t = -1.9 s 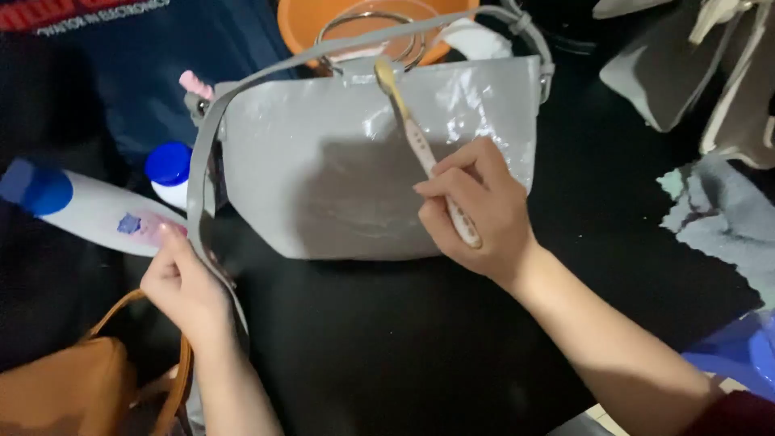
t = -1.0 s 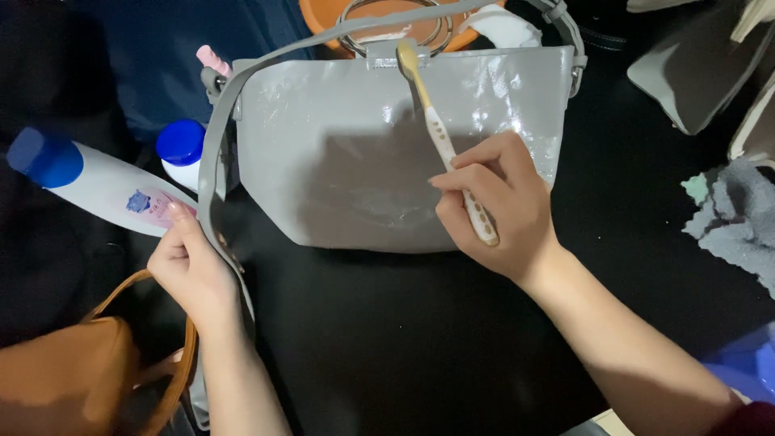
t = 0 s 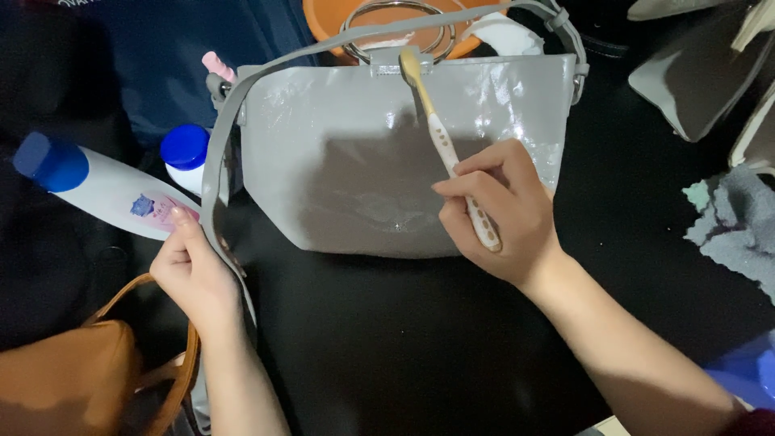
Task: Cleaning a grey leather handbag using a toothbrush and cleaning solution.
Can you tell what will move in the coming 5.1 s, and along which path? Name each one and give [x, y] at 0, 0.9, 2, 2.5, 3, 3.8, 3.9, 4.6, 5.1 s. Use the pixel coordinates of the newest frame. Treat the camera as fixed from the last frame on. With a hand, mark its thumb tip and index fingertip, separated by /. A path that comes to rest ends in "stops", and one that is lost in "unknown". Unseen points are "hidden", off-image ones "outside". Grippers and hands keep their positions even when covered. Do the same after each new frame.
white and yellow toothbrush: [447, 150] [481, 156] [655, 131] [667, 111] [631, 91] [644, 91] [651, 121] [675, 111] [654, 108]
grey leather handbag: [402, 155] [400, 157] [418, 157] stops
right hand: [455, 186]/[442, 188] [516, 143]/[542, 132] [704, 109]/[725, 105] [742, 87]/[756, 93] [692, 83]/[705, 93] [722, 82]/[702, 100] [716, 90]/[729, 96] [739, 87]/[743, 99] [729, 85]/[724, 84]

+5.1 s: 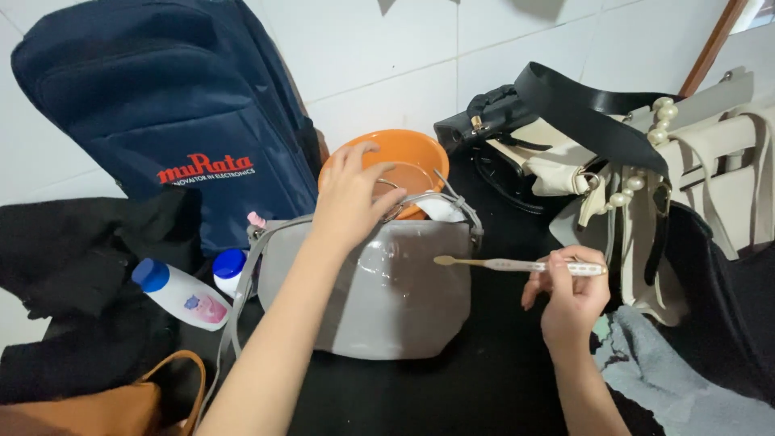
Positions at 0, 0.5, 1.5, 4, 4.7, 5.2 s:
white and yellow toothbrush: [521, 265] [527, 270] [492, 252] [331, 307] [324, 320] [327, 313]
grey leather handbag: [369, 288] [369, 288] [370, 283] hidden [384, 278] [383, 279]
left hand: [403, 195]/[393, 170] [384, 238]/[383, 221] [246, 405]/[245, 407] unknown
right hand: [562, 256]/[562, 254] [567, 256]/[562, 261] [507, 265]/[515, 272] [351, 318]/[341, 299] [349, 345]/[329, 319] [356, 337]/[331, 319]

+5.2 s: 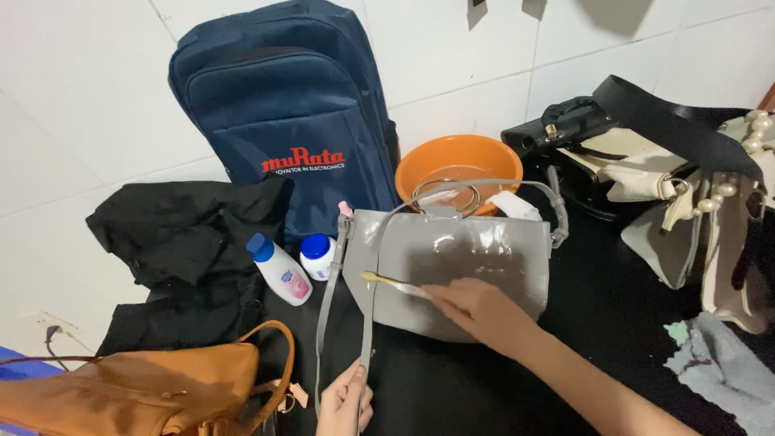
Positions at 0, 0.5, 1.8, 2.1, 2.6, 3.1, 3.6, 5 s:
white and yellow toothbrush: [414, 291] [422, 300] [397, 295] [392, 312] [393, 311] [411, 295] [423, 284] [422, 298]
grey leather handbag: [446, 274] [445, 273] [455, 269] [460, 267] [458, 269] stops
left hand: [361, 370]/[362, 353] [363, 368]/[364, 352] [360, 339]/[355, 315] [365, 338]/[358, 319] [367, 337]/[358, 323] [364, 349]/[357, 348] [357, 336]/[354, 328] [363, 341]/[358, 331]
right hand: [440, 315]/[418, 297] [450, 330]/[426, 311] [422, 326]/[406, 304] [416, 341]/[399, 317] [423, 338]/[405, 319] [441, 327]/[426, 306] [449, 326]/[430, 293] [453, 319]/[429, 297]

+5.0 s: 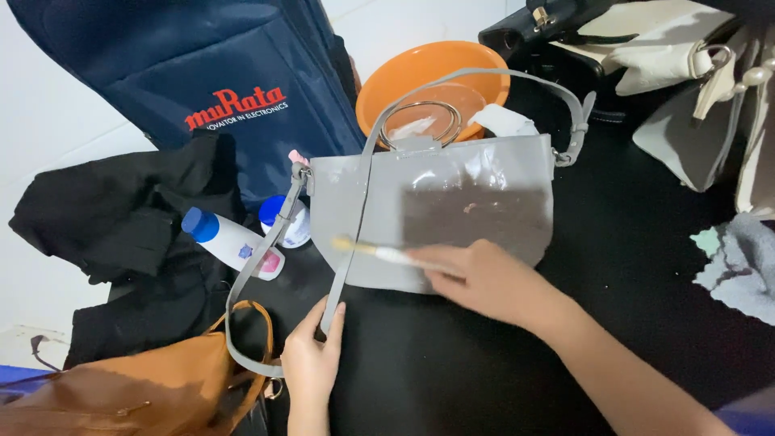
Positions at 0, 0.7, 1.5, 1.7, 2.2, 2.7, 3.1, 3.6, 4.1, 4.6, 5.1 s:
white and yellow toothbrush: [397, 256] [404, 248] [405, 262] [415, 223] [395, 284] [404, 239] [399, 279] [394, 259] [394, 269] [403, 268] [418, 230]
left hand: [341, 311]/[336, 300] [340, 310]/[338, 299] [340, 310]/[336, 297] [340, 310]/[337, 299] [342, 307]/[336, 294] [339, 307]/[338, 306] [325, 303]/[346, 345] [310, 301]/[321, 346] [293, 301]/[314, 341] stops
right hand: [436, 275]/[407, 253] [443, 267]/[417, 244] [442, 275]/[416, 257] [450, 256]/[426, 229] [433, 294]/[406, 277] [442, 263]/[414, 241] [436, 289]/[411, 272] [428, 278]/[408, 262] [426, 284]/[407, 268] [433, 273]/[417, 260] [441, 250]/[426, 233]

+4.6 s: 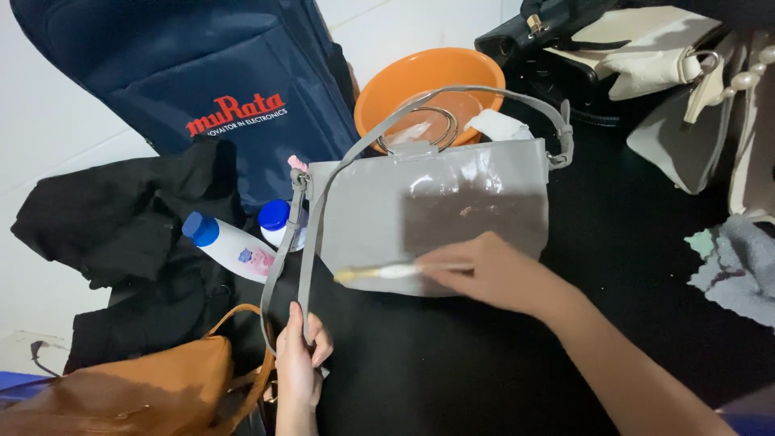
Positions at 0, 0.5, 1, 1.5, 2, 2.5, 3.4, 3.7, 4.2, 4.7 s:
white and yellow toothbrush: [402, 270] [417, 233] [400, 263] [398, 265] [413, 236] [395, 260] [346, 314] [364, 312] [355, 281] [405, 266]
grey leather handbag: [430, 218] [431, 215] [431, 218] [431, 216] [431, 217] [434, 217] [381, 233] [373, 238] [370, 253] [375, 251]
right hand: [432, 275]/[416, 263] [439, 252]/[425, 236] [435, 272]/[411, 252] [430, 271]/[415, 255] [441, 258]/[419, 243] [417, 268]/[407, 258] [333, 322]/[347, 319] [357, 322]/[375, 316] [360, 284]/[376, 289] [391, 257]/[410, 266]

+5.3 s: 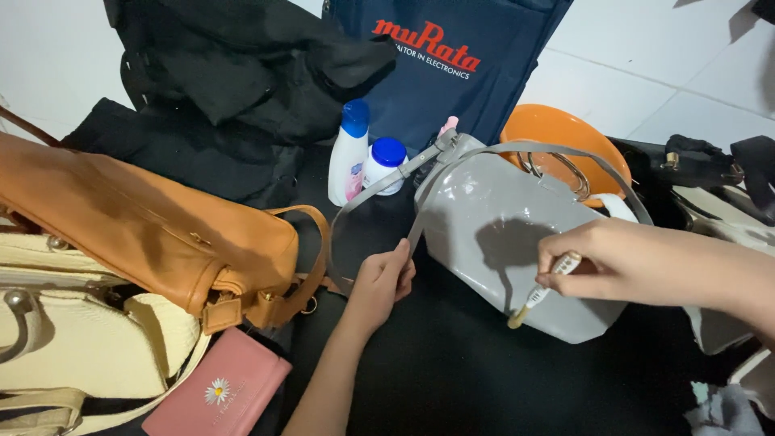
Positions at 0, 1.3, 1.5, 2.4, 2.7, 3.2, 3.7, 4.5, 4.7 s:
white and yellow toothbrush: [544, 288] [662, 362] [614, 377] [621, 356] [630, 336] [526, 249] [488, 281] [493, 265] [497, 264]
grey leather handbag: [526, 240] [543, 242] [542, 241] [542, 240] [543, 240] [547, 239] [544, 238] [545, 244] [546, 244]
left hand: [407, 243]/[405, 283] [409, 244]/[399, 289] [408, 245]/[398, 289] [405, 245]/[399, 290] [405, 245]/[401, 290] [420, 259]/[406, 303] [416, 256]/[400, 300] [413, 253]/[409, 287] [415, 255]/[412, 290]
right hand: [552, 287]/[561, 299] [687, 401]/[683, 395] [651, 411]/[637, 402] [658, 392]/[654, 376] [656, 371]/[654, 355] [558, 283]/[552, 266] [514, 317]/[508, 288] [520, 300]/[508, 277] [529, 304]/[513, 284]

